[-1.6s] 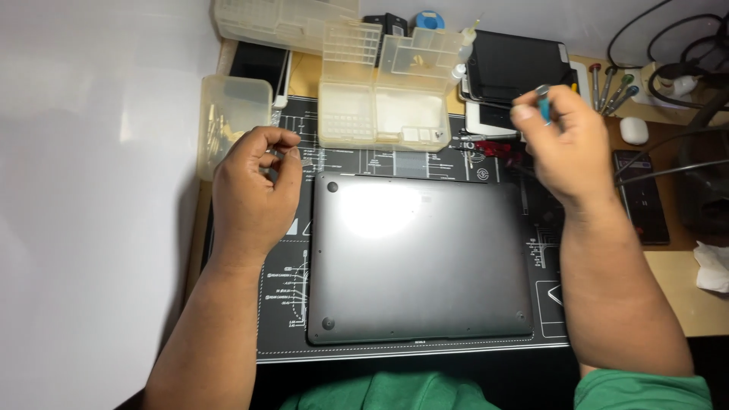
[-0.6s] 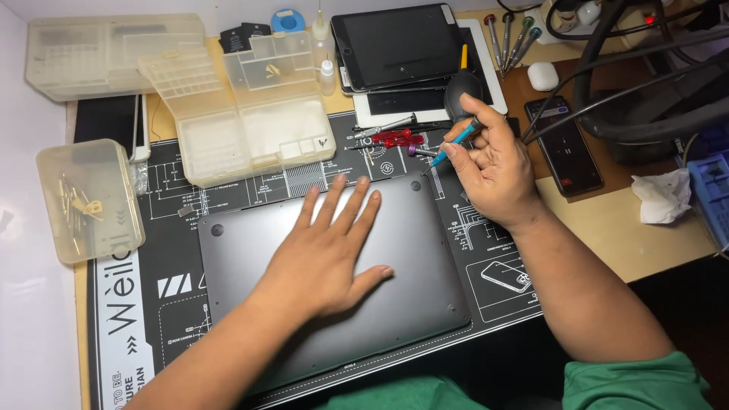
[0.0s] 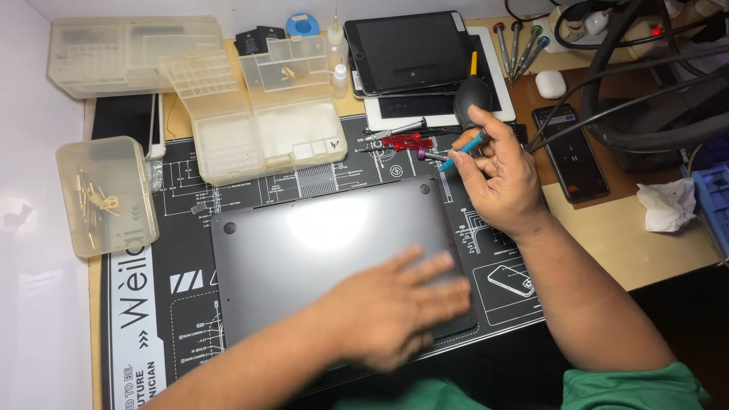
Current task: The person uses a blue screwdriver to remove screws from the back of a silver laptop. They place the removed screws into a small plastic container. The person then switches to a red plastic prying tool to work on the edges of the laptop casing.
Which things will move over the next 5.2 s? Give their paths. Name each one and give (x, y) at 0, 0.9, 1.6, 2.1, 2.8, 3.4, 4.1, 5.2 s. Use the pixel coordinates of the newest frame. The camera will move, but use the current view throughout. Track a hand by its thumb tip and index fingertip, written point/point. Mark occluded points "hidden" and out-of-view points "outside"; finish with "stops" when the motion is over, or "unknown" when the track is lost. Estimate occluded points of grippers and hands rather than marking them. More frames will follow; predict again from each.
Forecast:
blue screwdriver: (464, 150) (464, 148) (461, 152) (453, 160) (455, 156) (458, 158) (461, 160) hidden
left hand: (425, 339)/(464, 302) (460, 160)/(477, 145) (457, 169)/(464, 155) (439, 181)/(426, 154) (258, 313)/(265, 282) (224, 312)/(225, 269) (225, 309)/(226, 269) (262, 343)/(244, 270)
right hand: (458, 155)/(473, 112) (472, 141)/(461, 109) (473, 147)/(461, 116) (447, 158)/(454, 130) (451, 164)/(463, 115) (452, 159)/(463, 123) (460, 165)/(467, 129) (442, 175)/(451, 185)

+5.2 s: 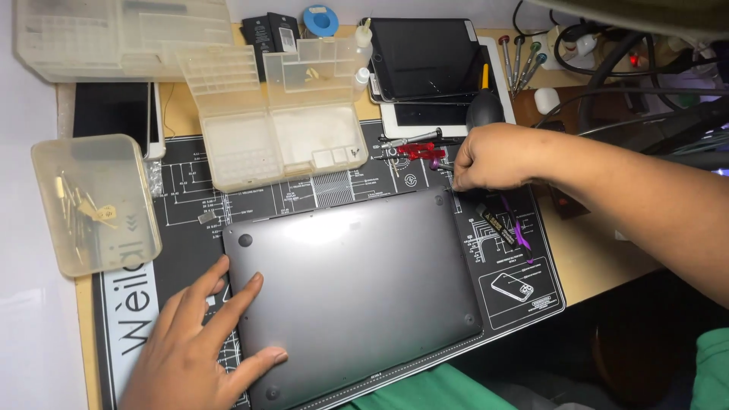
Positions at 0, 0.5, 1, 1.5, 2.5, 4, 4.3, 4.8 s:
silver laptop: (353, 294) (353, 294) (353, 294) (353, 294) (353, 294) (344, 330) (337, 336) (334, 336)
blue screwdriver: hidden hidden hidden hidden (501, 171) (503, 215) (477, 231) (472, 226)
left hand: (280, 356)/(259, 280) (278, 358)/(257, 281) (279, 355)/(259, 277) (278, 355)/(257, 279) (280, 354)/(259, 278) (417, 294)/(373, 250) (396, 305)/(372, 245) (391, 306)/(375, 235)
right hand: (456, 185)/(463, 195) (479, 183)/(491, 191) (462, 188)/(486, 181) (462, 174)/(498, 180) (489, 180)/(508, 170) (499, 219)/(493, 217) (473, 236)/(465, 229) (467, 233)/(464, 226)

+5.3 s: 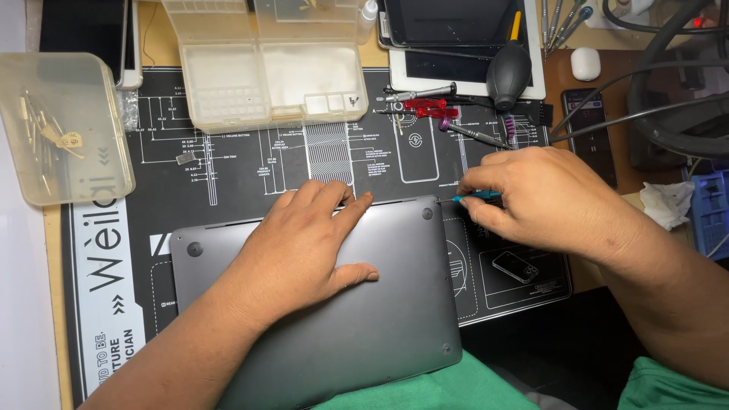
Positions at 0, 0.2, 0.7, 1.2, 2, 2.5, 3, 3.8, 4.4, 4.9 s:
blue screwdriver: (475, 196) (474, 197) (472, 192) hidden hidden hidden hidden hidden (460, 192) (442, 213)
right hand: (468, 204)/(471, 197) (468, 205)/(472, 197) (461, 196)/(483, 201) (448, 190)/(468, 206) (484, 190)/(473, 198) (486, 187)/(467, 197) (442, 202)/(492, 206) (452, 202)/(476, 192) (456, 205)/(460, 188) (447, 216)/(448, 205)

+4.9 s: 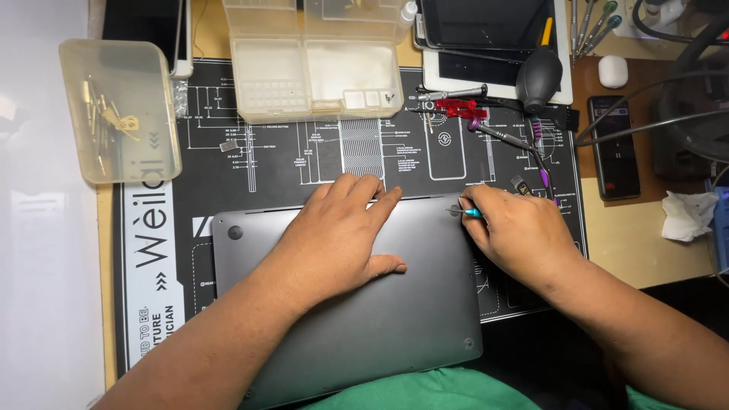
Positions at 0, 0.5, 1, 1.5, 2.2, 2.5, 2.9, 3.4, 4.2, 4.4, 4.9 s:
blue screwdriver: (469, 212) (463, 212) (464, 219) (486, 204) (472, 197) (474, 198) (482, 186) (490, 173) (452, 131) (417, 80) (489, 146)
left hand: (405, 269)/(396, 189) (406, 268)/(396, 191) (407, 269)/(396, 191) (406, 270)/(397, 190) (404, 269)/(395, 190) (403, 269)/(395, 189) (404, 269)/(396, 188) (403, 269)/(396, 190) (405, 269)/(395, 190) (403, 269)/(393, 192) (355, 260)/(361, 184)
right hand: (474, 215)/(475, 204) (483, 218)/(478, 202) (471, 220)/(483, 210) (482, 213)/(475, 202) (470, 213)/(469, 200) (475, 211)/(471, 198) (478, 198)/(471, 189) (475, 177)/(475, 175) (434, 138)/(455, 147) (400, 88)/(431, 104) (463, 151)/(469, 153)

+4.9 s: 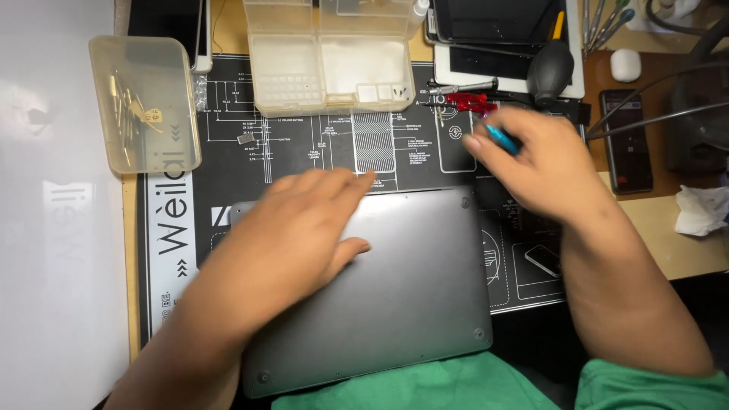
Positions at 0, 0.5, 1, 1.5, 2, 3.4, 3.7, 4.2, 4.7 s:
silver laptop: (362, 287) (357, 291) (332, 260) (325, 251) stops
blue screwdriver: (499, 138) (537, 273) (508, 248) (561, 202) (530, 238) (512, 232) (511, 229) (513, 223) (545, 185)
left hand: (367, 248)/(372, 174) (266, 367)/(261, 296) (260, 352)/(233, 282) (282, 345)/(228, 280) (311, 290)/(285, 223) (279, 282)/(256, 229) stops
right hand: (473, 142)/(478, 145) (506, 270)/(494, 260) (481, 242)/(462, 237) (554, 203)/(537, 192) (503, 238)/(505, 222) (478, 243)/(540, 232) (488, 240)/(540, 230) (494, 239)/(540, 213) (532, 201)/(553, 178)

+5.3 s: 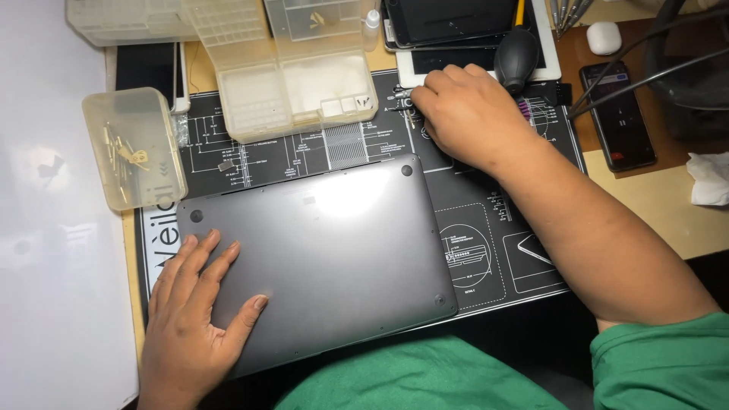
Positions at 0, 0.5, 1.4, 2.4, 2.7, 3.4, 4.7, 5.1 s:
red-handled screwdriver: hidden (422, 105) (524, 213) (486, 216) (472, 227) (479, 222) (473, 216) (475, 213)
right hand: (433, 115)/(431, 106) (434, 102)/(445, 100) (507, 219)/(548, 190) (477, 225)/(504, 196) (461, 238)/(485, 214) (476, 231)/(491, 204) (477, 219)/(491, 195) (474, 224)/(497, 188)

